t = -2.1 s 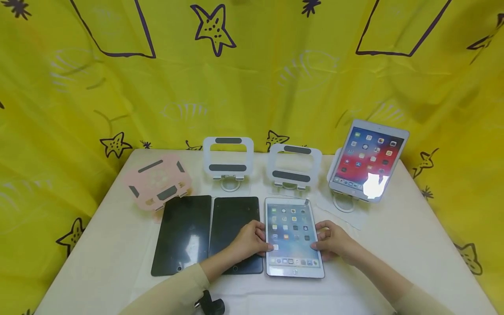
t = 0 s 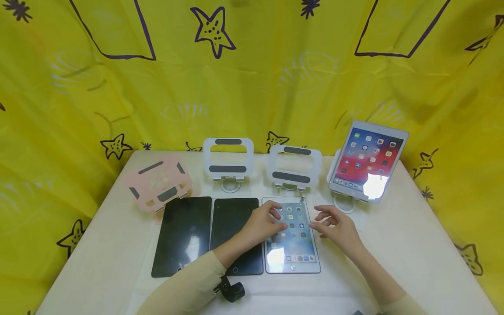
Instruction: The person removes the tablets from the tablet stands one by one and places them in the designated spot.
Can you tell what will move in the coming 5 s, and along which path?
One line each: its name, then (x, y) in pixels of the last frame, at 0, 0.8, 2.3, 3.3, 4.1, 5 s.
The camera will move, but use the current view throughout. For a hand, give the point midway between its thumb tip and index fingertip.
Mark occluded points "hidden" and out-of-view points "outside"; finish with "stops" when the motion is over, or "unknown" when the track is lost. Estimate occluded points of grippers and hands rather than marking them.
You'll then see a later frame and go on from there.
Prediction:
white tablet with red and blue screen: (369, 161) (369, 161) (370, 161) (371, 163) (381, 167) (377, 172)
left hand: (289, 217) (318, 192) (352, 174) (347, 172) (350, 168) (348, 173)
right hand: (316, 217) (344, 198) (390, 175) (395, 172) (401, 179) (401, 182)

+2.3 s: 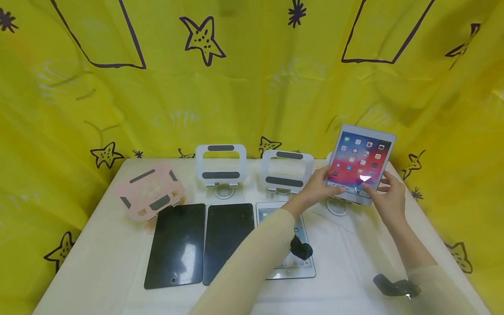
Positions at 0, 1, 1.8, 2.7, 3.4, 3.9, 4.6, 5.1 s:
white tablet with red and blue screen: (360, 164) (361, 165) (370, 169) (366, 175) (351, 195) (345, 226) (342, 244) (336, 236)
left hand: (343, 176) (338, 174) (341, 170) (339, 176) (330, 197) (327, 227) (324, 245) (318, 238)
right hand: (379, 176) (384, 174) (390, 180) (390, 183) (379, 201) (371, 227) (367, 246) (359, 236)

